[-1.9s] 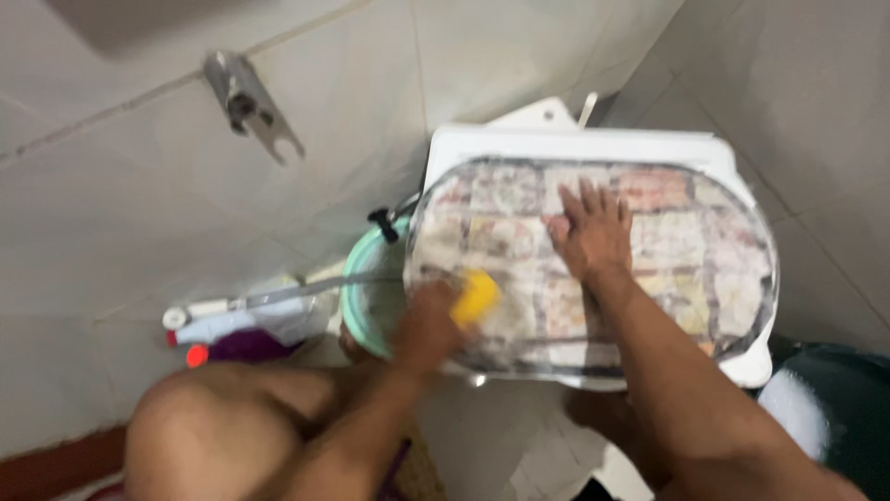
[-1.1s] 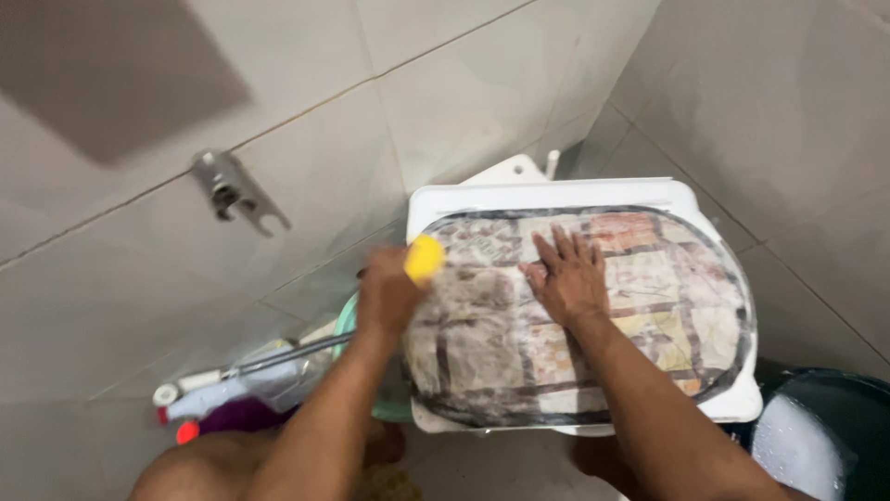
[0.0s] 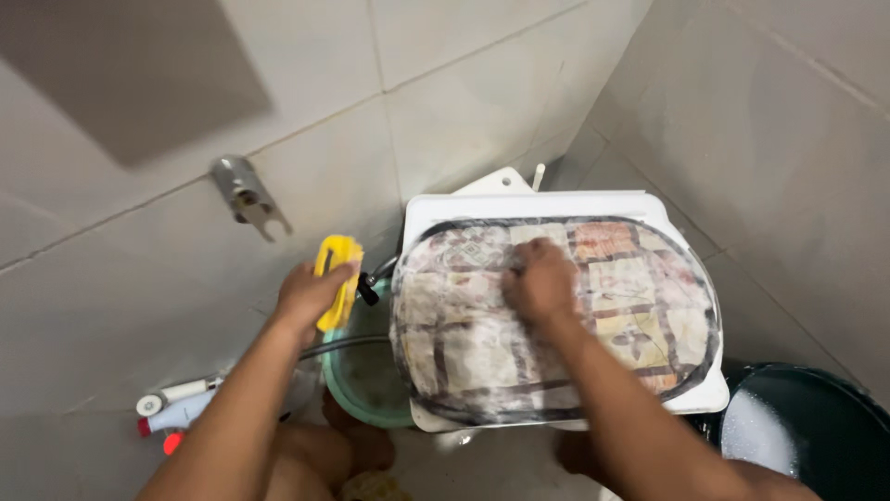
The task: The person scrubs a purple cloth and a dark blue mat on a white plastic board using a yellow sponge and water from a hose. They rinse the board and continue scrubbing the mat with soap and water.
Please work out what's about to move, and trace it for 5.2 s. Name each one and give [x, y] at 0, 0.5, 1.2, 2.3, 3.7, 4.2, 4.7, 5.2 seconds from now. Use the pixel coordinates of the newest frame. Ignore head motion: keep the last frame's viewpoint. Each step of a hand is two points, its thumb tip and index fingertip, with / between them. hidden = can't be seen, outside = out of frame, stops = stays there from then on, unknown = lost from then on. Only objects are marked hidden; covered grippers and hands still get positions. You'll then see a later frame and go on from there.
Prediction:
yellow scrub brush: [337, 281] [324, 289] [394, 334] [413, 299] [426, 320] [422, 317] [425, 322] [421, 330]
oval mat with purple and patterned sides: [555, 319] [559, 322] [760, 212] [552, 294] [563, 307] [559, 299] [568, 292] [572, 307]
left hand: [358, 267]/[346, 269] [346, 280]/[336, 267] [415, 334]/[414, 321] [430, 304]/[428, 298] [438, 329]/[426, 293] [437, 332]/[426, 299] [440, 336]/[431, 308] [439, 336]/[440, 323]
right hand: [501, 278]/[512, 255] [443, 307]/[452, 300] [885, 12]/outside [685, 268]/[692, 273] [703, 227]/[701, 246] [686, 229]/[694, 220] [622, 280]/[622, 265] [496, 408]/[493, 378]

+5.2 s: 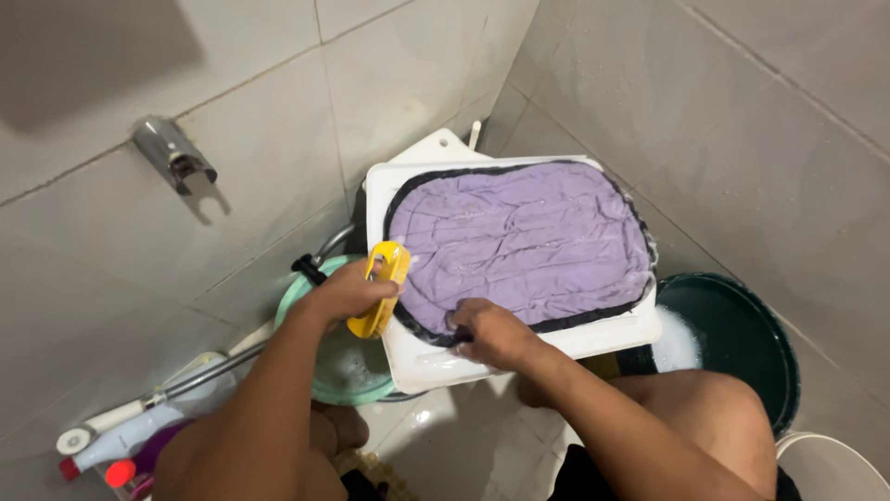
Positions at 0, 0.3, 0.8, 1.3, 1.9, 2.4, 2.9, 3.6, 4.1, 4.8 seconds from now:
yellow scrub brush: [378, 288] [383, 300] [364, 323] [401, 256] [520, 191] [529, 181] [512, 201] [560, 207] [483, 217] [524, 214]
left hand: [397, 291]/[395, 280] [403, 303]/[394, 292] [388, 325]/[377, 301] [417, 248]/[387, 248] [420, 261]/[408, 212] [422, 264]/[404, 213] [423, 268]/[401, 216] [424, 265]/[404, 214] [424, 267]/[400, 207] [425, 273]/[396, 212]
right hand: [458, 352]/[452, 325] [454, 350]/[456, 336] [429, 378]/[429, 349] [418, 314]/[435, 271] [499, 205]/[526, 177] [511, 205]/[533, 172] [517, 215]/[530, 180] [533, 224]/[548, 204] [479, 235]/[496, 205] [506, 239]/[520, 205]

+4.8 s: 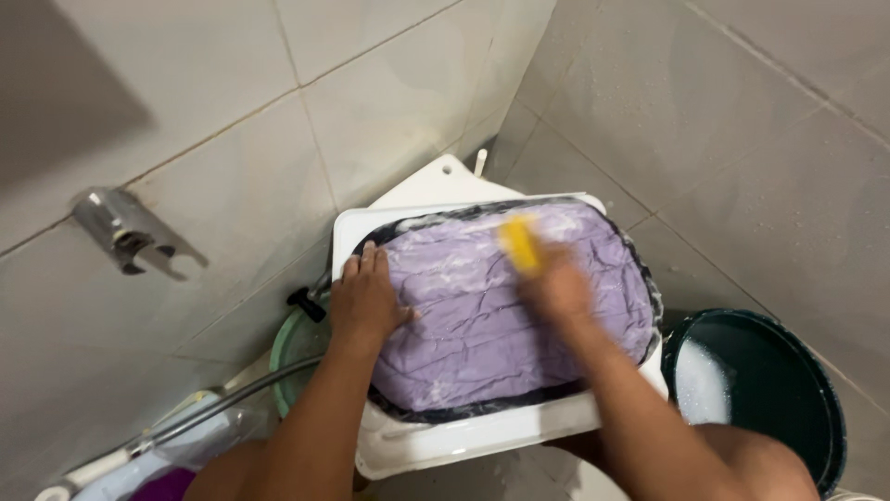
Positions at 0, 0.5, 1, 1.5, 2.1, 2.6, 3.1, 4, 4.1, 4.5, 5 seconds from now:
yellow scrub brush: [521, 248] [557, 259] [537, 255] [522, 273] [594, 234] [603, 224] [568, 248] [553, 224] [491, 229] [455, 238] [413, 250]
left hand: [412, 315]/[380, 248] [411, 316]/[386, 251] [409, 315]/[383, 248] [403, 315]/[379, 248] [408, 317]/[383, 251] [406, 316]/[381, 252] [406, 318]/[381, 253] [411, 311]/[382, 250] [399, 287]/[377, 243] [366, 264]/[359, 237] [348, 317]/[341, 312]
right hand: [501, 276]/[517, 237] [531, 279]/[553, 237] [530, 279]/[552, 245] [539, 281]/[563, 248] [587, 249]/[613, 226] [579, 239]/[607, 209] [566, 255]/[605, 231] [520, 249]/[552, 215] [475, 256]/[505, 227] [428, 275]/[456, 241] [427, 281]/[431, 240]

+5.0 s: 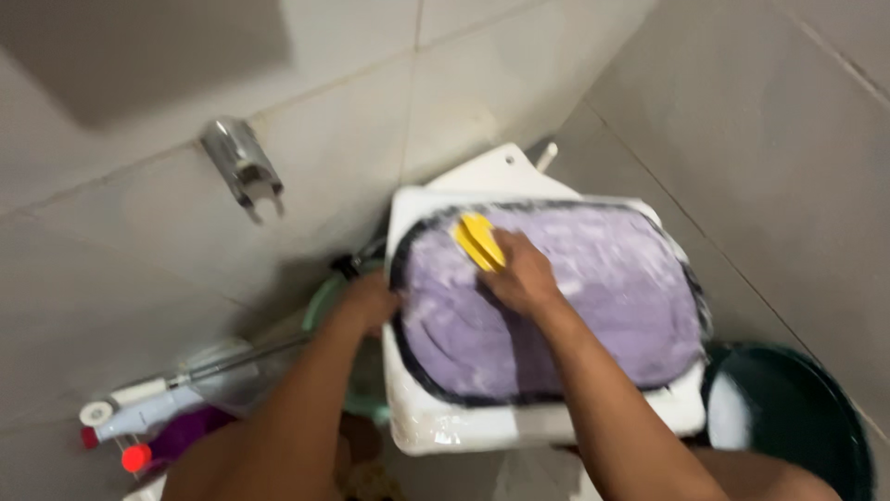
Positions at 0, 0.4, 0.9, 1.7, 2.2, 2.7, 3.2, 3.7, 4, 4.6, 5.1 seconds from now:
yellow scrub brush: [480, 244] [482, 239] [443, 240] [554, 249] [530, 269] [481, 270] [590, 288] [633, 323] [584, 318] [517, 324] [439, 287]
left hand: [405, 297]/[397, 291] [399, 295]/[391, 287] [402, 299]/[397, 285] [410, 297]/[399, 294] [412, 297]/[401, 295] [417, 324]/[407, 327] [419, 325]/[416, 326] [423, 328]/[418, 330] [423, 328]/[419, 332] [417, 336]/[420, 328] [416, 336]/[418, 325]
right hand: [488, 276]/[498, 237] [501, 265]/[488, 220] [463, 264]/[447, 220] [557, 274]/[536, 234] [518, 299]/[518, 255] [457, 305]/[481, 255] [550, 302]/[577, 295] [587, 339]/[605, 332] [572, 346]/[603, 334] [496, 358]/[527, 317] [436, 325]/[460, 275]

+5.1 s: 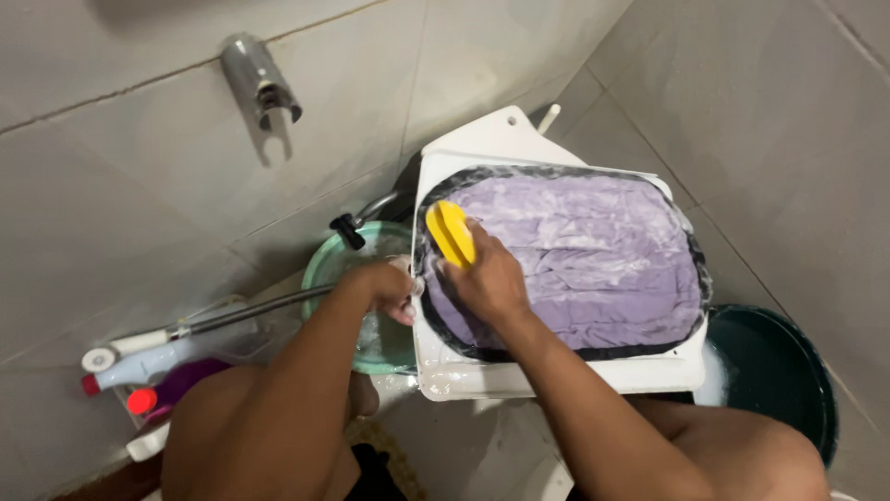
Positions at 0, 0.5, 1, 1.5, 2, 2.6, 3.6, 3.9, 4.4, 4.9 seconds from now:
yellow scrub brush: [452, 235] [433, 273] [476, 332] [444, 308] [533, 315] [495, 318] [526, 268] [531, 264] [483, 272] [444, 299]
white plastic board: [556, 280] [556, 280] [556, 280] [556, 280] [551, 269] [519, 266] [504, 251] [526, 244] stops
left hand: [422, 289]/[423, 280] [412, 274]/[415, 271] [411, 269]/[416, 265] [413, 271]/[417, 276] [424, 269]/[417, 282] [388, 325]/[389, 332] [378, 320]/[385, 324] [412, 295]/[389, 242] [441, 316]/[429, 232] [432, 306]/[433, 231]
right hand: [449, 272]/[473, 224] [435, 303]/[451, 252] [472, 360]/[480, 306] [453, 342]/[465, 291] [511, 336]/[547, 315] [488, 348]/[515, 300] [514, 292]/[548, 259] [509, 291]/[539, 261] [486, 297]/[523, 266] [453, 324]/[479, 284]

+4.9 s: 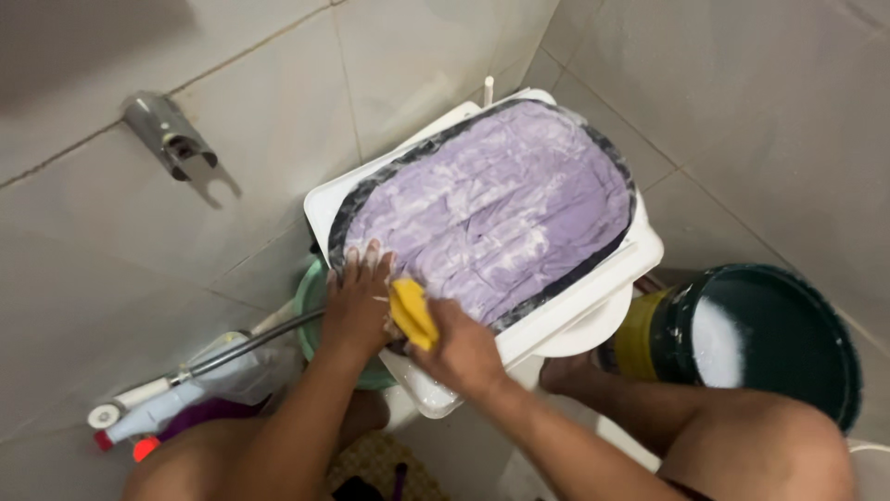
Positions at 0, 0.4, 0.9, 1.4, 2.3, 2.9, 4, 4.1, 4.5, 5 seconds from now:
yellow scrub brush: [413, 313] [430, 303] [466, 334] [548, 271] [580, 263] [552, 275] [560, 140] [536, 166] [519, 189] [546, 206]
left hand: [402, 322]/[388, 247] [402, 309]/[387, 247] [426, 311]/[438, 267] [416, 319]/[457, 272] [431, 305]/[459, 270] [481, 300]/[475, 252] [494, 281]/[497, 239] [495, 277]/[496, 235] [499, 280]/[498, 234] [498, 271]/[503, 234]
right hand: [426, 337]/[446, 291] [445, 327]/[469, 287] [489, 328]/[517, 289] [544, 338]/[546, 308] [552, 302]/[578, 278] [557, 302]/[588, 264] [554, 163]/[590, 136] [541, 178]/[572, 146] [522, 208]/[557, 176] [547, 231]/[574, 196]

